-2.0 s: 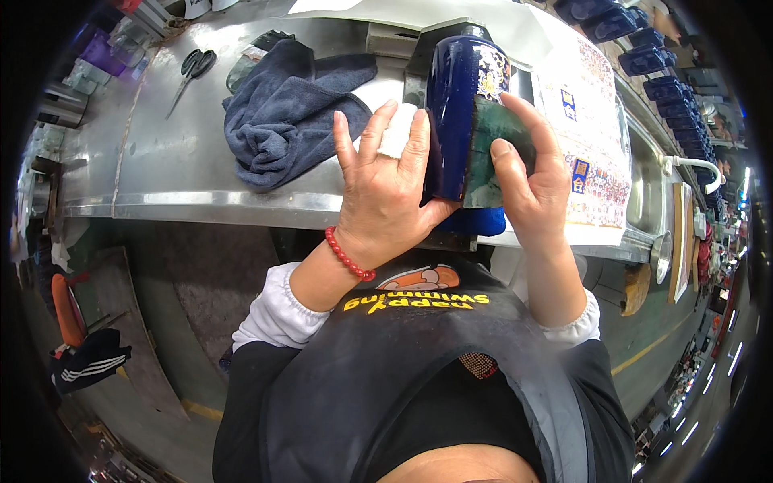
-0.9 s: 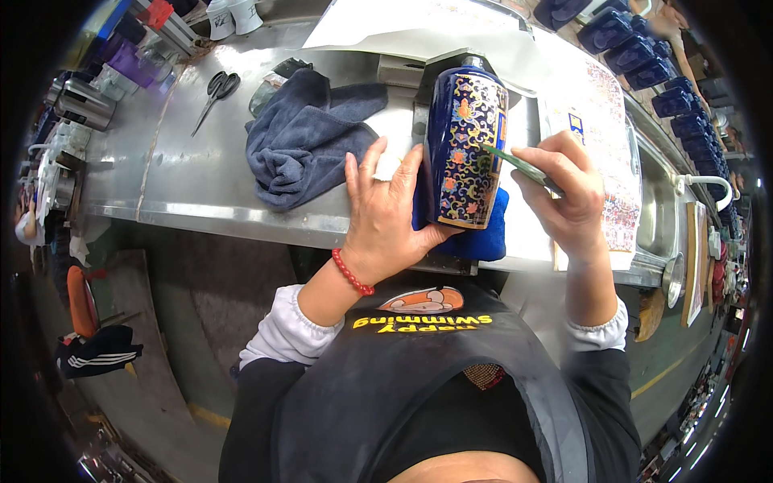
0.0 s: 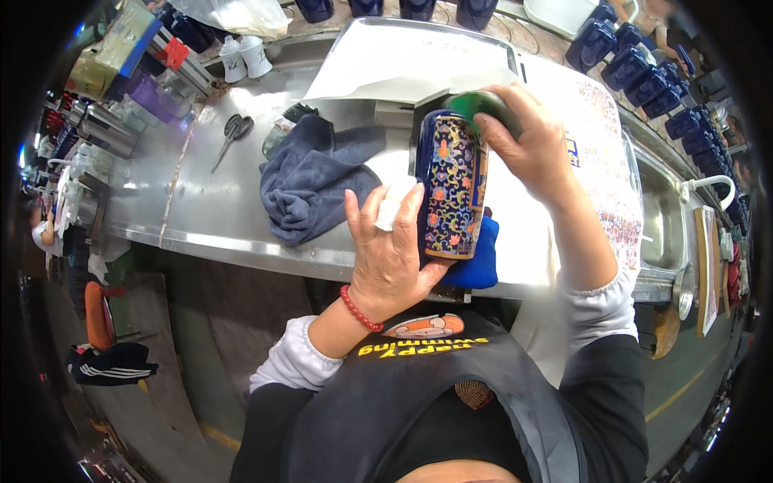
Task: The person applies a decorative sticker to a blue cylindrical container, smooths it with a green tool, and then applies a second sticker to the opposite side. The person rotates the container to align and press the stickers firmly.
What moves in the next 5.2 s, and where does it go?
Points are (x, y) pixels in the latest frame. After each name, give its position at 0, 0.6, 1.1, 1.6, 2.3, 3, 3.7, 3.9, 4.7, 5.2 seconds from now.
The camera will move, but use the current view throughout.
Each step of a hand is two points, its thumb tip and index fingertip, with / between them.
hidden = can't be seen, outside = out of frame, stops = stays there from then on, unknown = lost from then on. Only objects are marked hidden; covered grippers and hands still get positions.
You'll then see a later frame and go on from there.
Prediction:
green squeegee card: (483, 111) (493, 168) (502, 241) (511, 235) (498, 250) (476, 250) (487, 240) stops
left hand: (449, 259)/(424, 188) (442, 254)/(419, 180) (450, 258)/(420, 180) (433, 251)/(425, 189) (449, 265)/(450, 192) (450, 259)/(418, 175) (459, 288)/(437, 191) (462, 256)/(422, 133) (471, 275)/(437, 155) (480, 254)/(440, 134)
right hand: (473, 122)/(477, 99) (492, 196)/(485, 171) (500, 242)/(502, 226) (512, 230)/(514, 222) (490, 250)/(494, 232) (484, 239)/(482, 225) (486, 230)/(489, 221) stops

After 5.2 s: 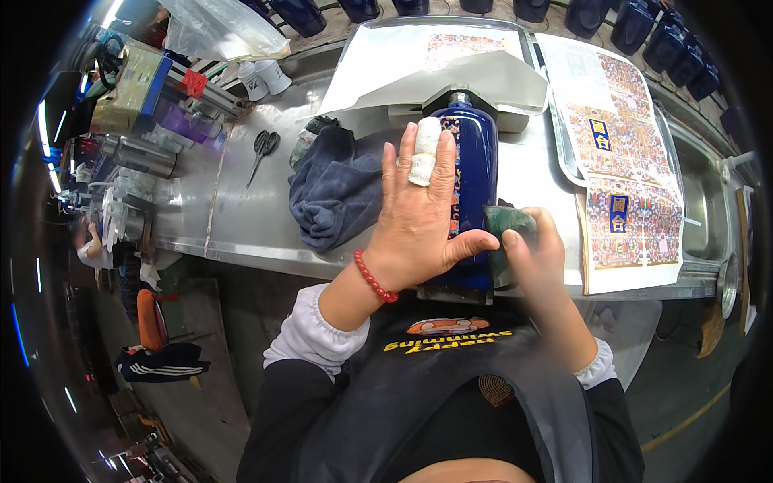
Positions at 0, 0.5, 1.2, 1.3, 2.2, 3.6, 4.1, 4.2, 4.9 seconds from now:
blue ceramic bottle: (465, 179) (463, 180) (471, 182) (467, 180) (462, 180) (464, 182) (466, 185) (465, 182) (451, 191)
green squeegee card: (507, 239) (509, 241) (510, 236) (511, 235) (522, 238) (492, 121) (468, 191) (487, 117) hidden
left hand: (495, 255)/(444, 134) (488, 217)/(431, 112) (504, 271)/(465, 154) (509, 278)/(479, 161) (454, 251)/(421, 169) (465, 253)/(426, 183) (468, 257)/(416, 180) (468, 256)/(415, 182) (463, 263)/(410, 187)
right hand: (505, 232)/(513, 219) (503, 236)/(512, 214) (505, 228)/(513, 215) (505, 228)/(514, 216) (523, 221)/(525, 207) (486, 137)/(471, 122) (467, 199)/(456, 189) (473, 131)/(460, 115) (647, 103)/(649, 98)

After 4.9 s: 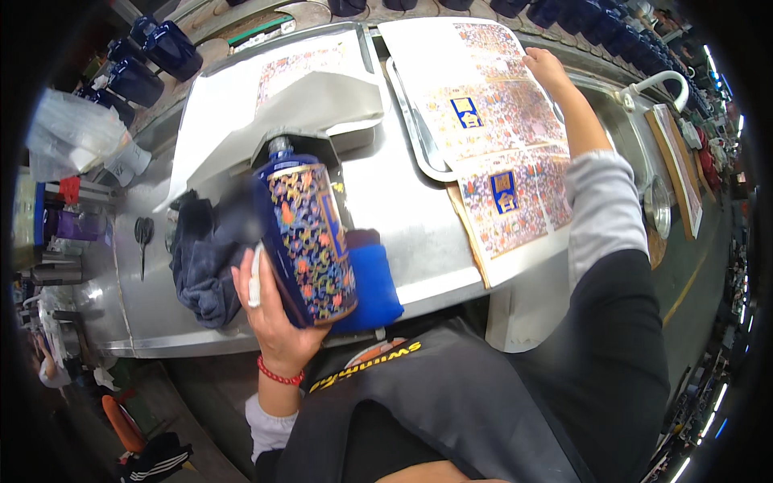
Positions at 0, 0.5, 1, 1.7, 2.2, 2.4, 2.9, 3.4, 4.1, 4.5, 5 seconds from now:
blue ceramic bottle: (306, 239) (297, 253) (292, 258) (290, 255) (281, 255) (277, 252) (307, 235) (309, 232) (292, 241) stops
floral sticker with gold characters: (492, 51) (491, 53) (491, 48) (513, 32) (583, 54) (584, 110) (589, 139) (593, 84) outside (244, 454) (244, 312)
left hand: (344, 304)/(262, 253) (332, 315)/(254, 266) (330, 320)/(250, 270) (327, 315)/(252, 267) (320, 315)/(244, 268) (314, 315)/(239, 266) (336, 303)/(268, 249) (349, 297)/(270, 243) (306, 333)/(238, 236) (210, 353)/(220, 349) (234, 222)/(240, 232)
right hand: (522, 58)/(524, 53) (498, 34)/(514, 28) (499, 23)/(507, 22) (536, 11)/(538, 12) (610, 43)/(612, 50) (594, 120)/(602, 128) (603, 144)/(610, 142) (610, 62)/(614, 62) (400, 272)/(441, 275) (382, 362)/(435, 341) (330, 181)/(366, 177)

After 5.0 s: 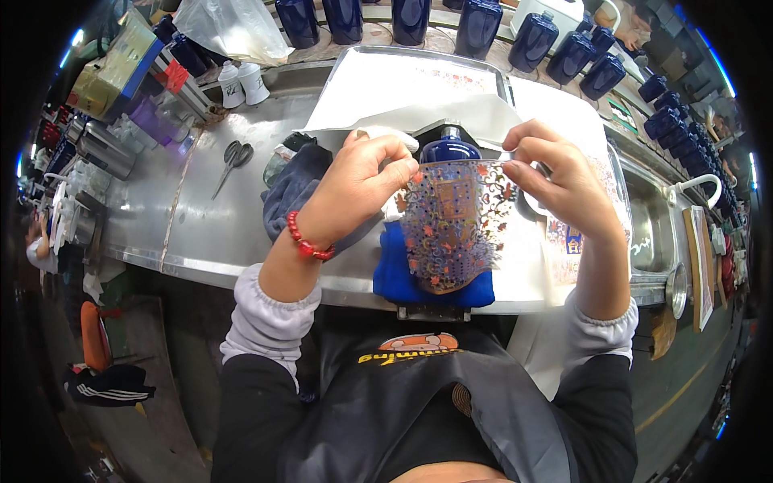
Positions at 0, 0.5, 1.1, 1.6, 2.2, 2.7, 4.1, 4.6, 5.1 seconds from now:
floral sticker with gold characters: (453, 222) (445, 209) (454, 206) (451, 210) (469, 205) (475, 202) (463, 196) (453, 201) (455, 202)
left hand: (415, 167)/(406, 179) (410, 145)/(402, 153) (448, 263)/(441, 191) (438, 286)/(406, 198) (455, 264)/(451, 210) (463, 270)/(455, 209) (470, 273)/(455, 201) (443, 261)/(409, 189) (452, 273)/(431, 194)
right hand: (504, 171)/(521, 180) (484, 155)/(495, 166) (488, 181)/(490, 188) (488, 193)/(489, 200) (511, 206)/(503, 197) (519, 203)/(514, 199) (473, 198)/(476, 150) (470, 208)/(472, 152) (466, 253)/(475, 170)

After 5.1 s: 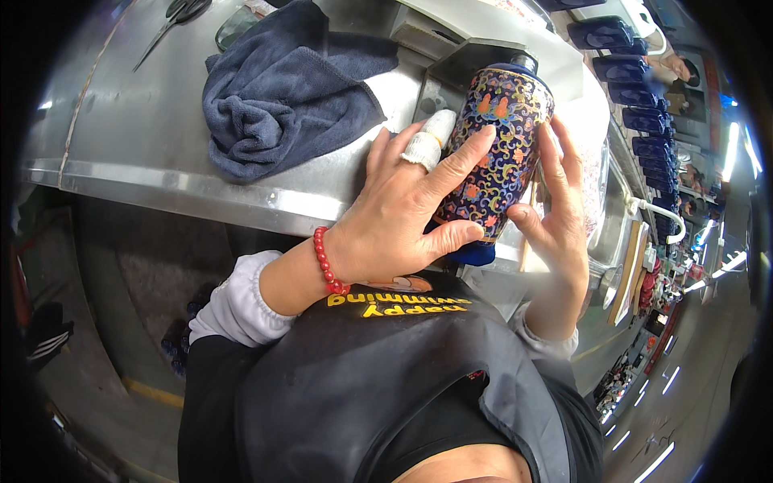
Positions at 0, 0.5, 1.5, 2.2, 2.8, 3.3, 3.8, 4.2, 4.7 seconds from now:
floral sticker with gold characters: (510, 157) (508, 159) (493, 162) (497, 161) (492, 160) (483, 155) (490, 158) (495, 161) (489, 158)
left hand: (479, 238)/(494, 138) (476, 241)/(489, 132) (457, 234)/(508, 129) (460, 221)/(501, 98) (454, 224)/(493, 92) unknown
right hand: (497, 217)/(537, 128) (500, 217)/(546, 124) (457, 259)/(486, 214) (487, 215)/(529, 161) (476, 225)/(528, 132) (476, 215)/(525, 119) (479, 226)/(527, 119) (480, 229)/(526, 138) (476, 229)/(520, 133)

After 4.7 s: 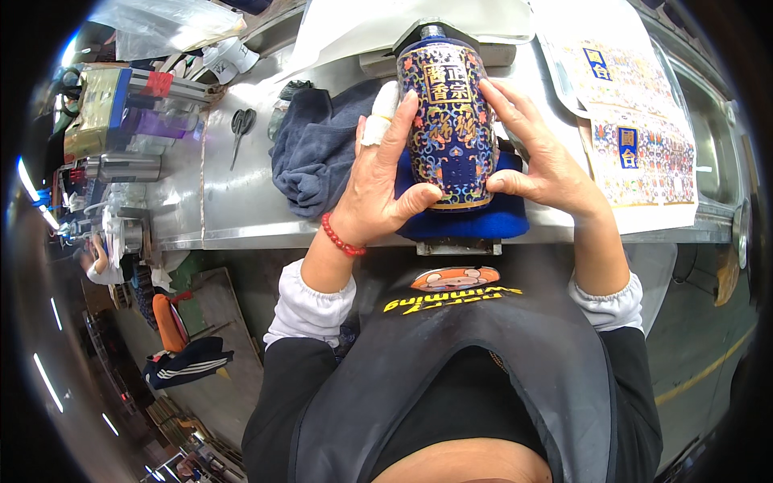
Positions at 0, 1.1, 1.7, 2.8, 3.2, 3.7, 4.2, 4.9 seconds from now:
floral sticker with gold characters: (449, 126) (432, 123) (434, 124) (435, 122) (439, 126) (437, 126) (439, 125) (432, 128)
left hand: (441, 201)/(410, 98) (448, 212)/(466, 189) (438, 220)/(467, 209) (477, 227)/(456, 135) (473, 176)/(435, 77) (474, 151)/(438, 61) (474, 148)/(441, 59) (472, 233)/(418, 115)
right hand: (482, 197)/(480, 85) (489, 224)/(486, 165) (495, 221)/(497, 161) (488, 198)/(499, 126) (482, 179)/(490, 110) (467, 138)/(467, 71) (465, 126)/(460, 61) (478, 165)/(481, 91)

